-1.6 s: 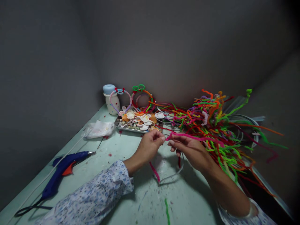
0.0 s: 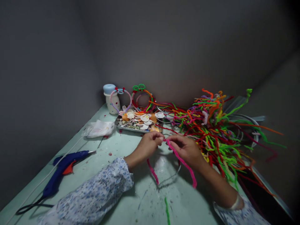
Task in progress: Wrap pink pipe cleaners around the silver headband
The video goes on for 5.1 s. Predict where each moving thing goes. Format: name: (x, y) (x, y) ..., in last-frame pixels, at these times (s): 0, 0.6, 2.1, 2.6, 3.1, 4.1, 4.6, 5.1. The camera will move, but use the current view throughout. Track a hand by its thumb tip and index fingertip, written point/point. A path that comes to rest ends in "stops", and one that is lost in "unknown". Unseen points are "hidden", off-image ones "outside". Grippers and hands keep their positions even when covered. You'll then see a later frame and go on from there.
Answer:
silver headband: (164, 141) (165, 143) (167, 146) (169, 147) (168, 147) (166, 146) stops
pink pipe cleaner: (172, 149) (174, 145) (174, 151) (176, 155) (173, 156) (166, 156) stops
left hand: (165, 138)/(164, 140) (166, 145)/(166, 144) (164, 146)/(166, 147) (167, 147)/(168, 147) (167, 146)/(166, 148) (164, 144)/(163, 146) stops
right hand: (169, 142)/(166, 141) (168, 141)/(166, 141) (168, 143)/(170, 148) (169, 145)/(172, 151) (169, 145)/(171, 150) (167, 145)/(167, 149) (166, 146)/(166, 149) (167, 146)/(164, 146)

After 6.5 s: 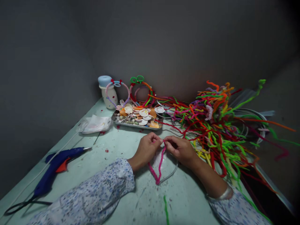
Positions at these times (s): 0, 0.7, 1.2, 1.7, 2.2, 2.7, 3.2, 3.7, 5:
pink pipe cleaner: (163, 152) (163, 145) (163, 145) (163, 147) (166, 145) (168, 147) (169, 149) (169, 148) (160, 144)
left hand: (163, 140)/(160, 143) (160, 136)/(158, 138) (159, 136)/(161, 135) (158, 136)/(160, 138) (159, 137)/(161, 139) (161, 138)/(162, 141) (162, 141)/(162, 143) (162, 142)/(162, 144) (164, 142)/(161, 145)
right hand: (167, 143)/(163, 142) (173, 136)/(167, 136) (173, 139)/(169, 135) (165, 142)/(164, 141) (164, 144)/(164, 142) (169, 141)/(168, 137) stops

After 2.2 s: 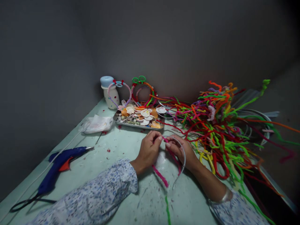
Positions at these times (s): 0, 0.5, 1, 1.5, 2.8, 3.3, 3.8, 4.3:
pink pipe cleaner: (168, 145) (170, 148) (171, 149) (171, 148) (162, 144) (163, 140) (164, 138) (166, 139)
left hand: (161, 137)/(163, 140) (163, 139)/(164, 141) (164, 141)/(164, 143) (164, 142)/(163, 144) (166, 142)/(163, 145) (163, 134)/(163, 142) (162, 132)/(163, 139) (165, 138)/(165, 142)
right hand: (166, 144)/(166, 142) (171, 141)/(169, 138) (172, 141)/(169, 139) (172, 141)/(170, 139) (172, 142)/(170, 139) (171, 141)/(170, 136) (170, 143)/(168, 142) (174, 143)/(168, 140)

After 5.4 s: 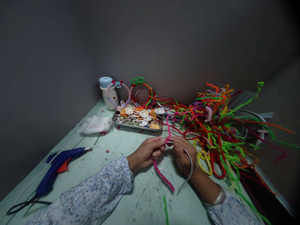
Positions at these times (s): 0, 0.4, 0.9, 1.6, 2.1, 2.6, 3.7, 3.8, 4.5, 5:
right hand: (175, 143)/(168, 141) (174, 142)/(167, 140) (173, 141)/(165, 139) (172, 139)/(165, 138) stops

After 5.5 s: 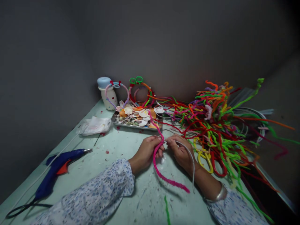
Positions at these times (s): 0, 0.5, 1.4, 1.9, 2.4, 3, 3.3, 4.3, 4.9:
pink pipe cleaner: (162, 136) (163, 137) (168, 136) (171, 147) (171, 147) (171, 150) (171, 152) (170, 152) (160, 146)
left hand: (164, 138)/(163, 143) (165, 142)/(164, 144) (165, 139)/(163, 145) (166, 141)/(164, 146) (164, 141)/(163, 145) (165, 142)/(163, 145) (164, 143)/(162, 145) (163, 145)/(161, 146) (162, 145)/(160, 147)

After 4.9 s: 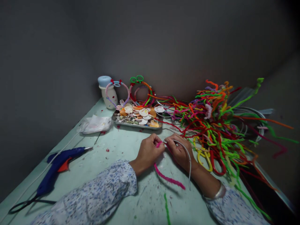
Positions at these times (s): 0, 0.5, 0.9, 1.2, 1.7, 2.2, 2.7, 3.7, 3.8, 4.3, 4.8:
silver headband: (166, 141) (168, 139) (168, 136) (167, 137) (167, 137) (167, 134) (168, 137) (165, 133) (164, 133) (167, 141) (167, 142)
pink pipe cleaner: (160, 144) (169, 146) (161, 140) (162, 140) (162, 141) (167, 138) (164, 136) (161, 133) (168, 130) (170, 136) (171, 136)
left hand: (162, 144)/(161, 145) (163, 139)/(163, 143) (162, 139)/(162, 142) (163, 139)/(162, 143) (164, 140)/(162, 143) (161, 136)/(160, 138) (162, 137)/(162, 139) (159, 133)/(158, 136) (159, 133)/(158, 136) (165, 137)/(162, 142) (167, 139)/(166, 144)
right hand: (168, 139)/(166, 144) (170, 137)/(168, 141) (166, 141)/(164, 140) (167, 141)/(163, 141) (167, 141)/(164, 141) (172, 138)/(172, 135) (167, 142)/(163, 139) (165, 141)/(160, 134) (166, 143)/(162, 132) (172, 136)/(169, 141) (173, 135)/(170, 139)

